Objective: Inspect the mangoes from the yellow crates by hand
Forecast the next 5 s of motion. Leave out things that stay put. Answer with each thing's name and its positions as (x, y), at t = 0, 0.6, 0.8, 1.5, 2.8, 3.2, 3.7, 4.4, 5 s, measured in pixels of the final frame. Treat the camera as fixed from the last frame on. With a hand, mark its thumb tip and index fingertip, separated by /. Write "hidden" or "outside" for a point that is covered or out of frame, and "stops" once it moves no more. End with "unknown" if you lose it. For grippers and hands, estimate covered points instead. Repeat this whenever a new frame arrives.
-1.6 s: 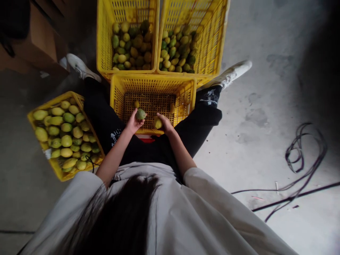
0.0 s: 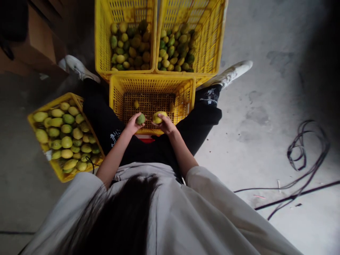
large yellow mango: (159, 118) (156, 116) (158, 114) (160, 115) (158, 119) (161, 115) stops
right hand: (155, 112)/(159, 113) (156, 110)/(156, 110) (157, 112)/(159, 111) (158, 110)/(159, 111) (161, 109)/(159, 111) (162, 106)/(158, 107) (167, 103)/(161, 108) stops

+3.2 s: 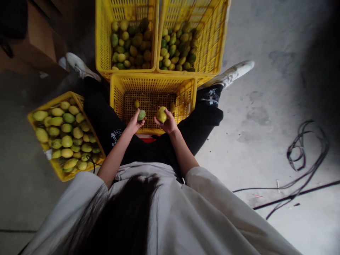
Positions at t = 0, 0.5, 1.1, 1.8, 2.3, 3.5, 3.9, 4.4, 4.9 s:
left hand: (140, 106)/(143, 113) (139, 108)/(139, 110) (138, 107)/(139, 112) (142, 106)/(142, 112) (143, 108)/(143, 113) (145, 109)/(143, 112) (143, 108)/(143, 111) (147, 110)/(144, 113) (144, 108)/(143, 112)

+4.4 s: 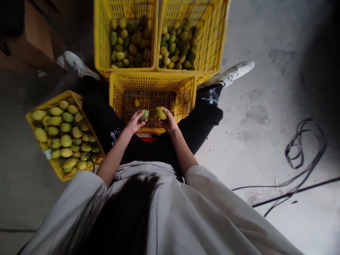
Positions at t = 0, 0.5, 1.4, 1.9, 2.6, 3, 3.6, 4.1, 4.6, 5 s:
left hand: (147, 110)/(143, 112) (143, 107)/(142, 111) (142, 109)/(141, 108) (139, 107)/(142, 108) (136, 107)/(139, 106) (136, 105)/(138, 103) (140, 108)/(142, 109) (140, 111)/(141, 107) (141, 106)/(146, 112) (137, 109)/(143, 106)
right hand: (162, 106)/(159, 109) (168, 103)/(163, 109) (166, 105)/(165, 107) (167, 104)/(162, 106) (167, 102)/(162, 105) (168, 103)/(161, 107) (164, 105)/(161, 105) stops

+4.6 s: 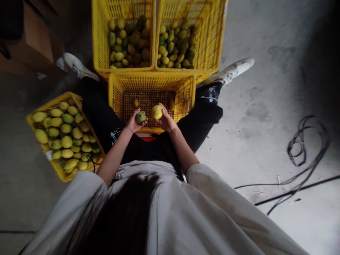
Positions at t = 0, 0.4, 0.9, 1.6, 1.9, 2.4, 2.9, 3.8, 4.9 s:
green mango: (140, 118) (140, 113) (140, 114) (139, 113) (140, 111) (139, 115) (139, 115) (137, 112) (139, 110)
left hand: (140, 106)/(145, 112) (136, 109)/(142, 106) (138, 105)/(141, 109) (136, 108)/(141, 106) (138, 107)/(141, 106) (139, 104)/(140, 109) (137, 108)/(138, 106) (133, 109)/(136, 104) (135, 107)/(138, 105)
right hand: (159, 107)/(158, 105) (161, 106)/(155, 107) (160, 106)/(159, 102) (160, 108)/(162, 105) (162, 106)/(162, 105) (160, 109)/(162, 107) (164, 104)/(160, 104) (157, 109)/(160, 107) (155, 113)/(156, 107)

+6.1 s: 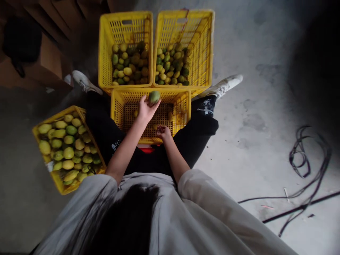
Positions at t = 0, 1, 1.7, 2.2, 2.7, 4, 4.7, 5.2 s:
small yellow mango: (135, 113) (135, 113) (135, 113) (137, 114) (146, 114) (142, 122) (142, 122) (141, 120)
small yellow-green mango: (171, 116) (171, 116) (155, 120) hidden hidden (159, 123) stops
left hand: (143, 97)/(150, 95) (153, 127)/(152, 123) (153, 131)/(153, 126) (138, 116)/(135, 114) (146, 116)/(143, 114) (138, 113)/(145, 114) (139, 117)/(144, 117) (140, 115)/(141, 117)

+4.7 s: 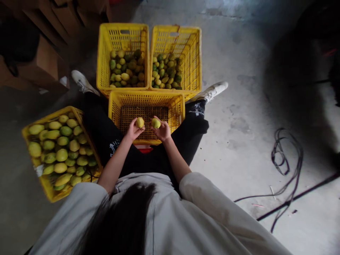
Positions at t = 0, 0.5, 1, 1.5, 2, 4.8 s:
left hand: (137, 117)/(141, 118) (137, 116)/(138, 118) (130, 118)/(134, 120) (134, 118)/(138, 116) (133, 119)/(139, 118) (129, 121)/(136, 119)

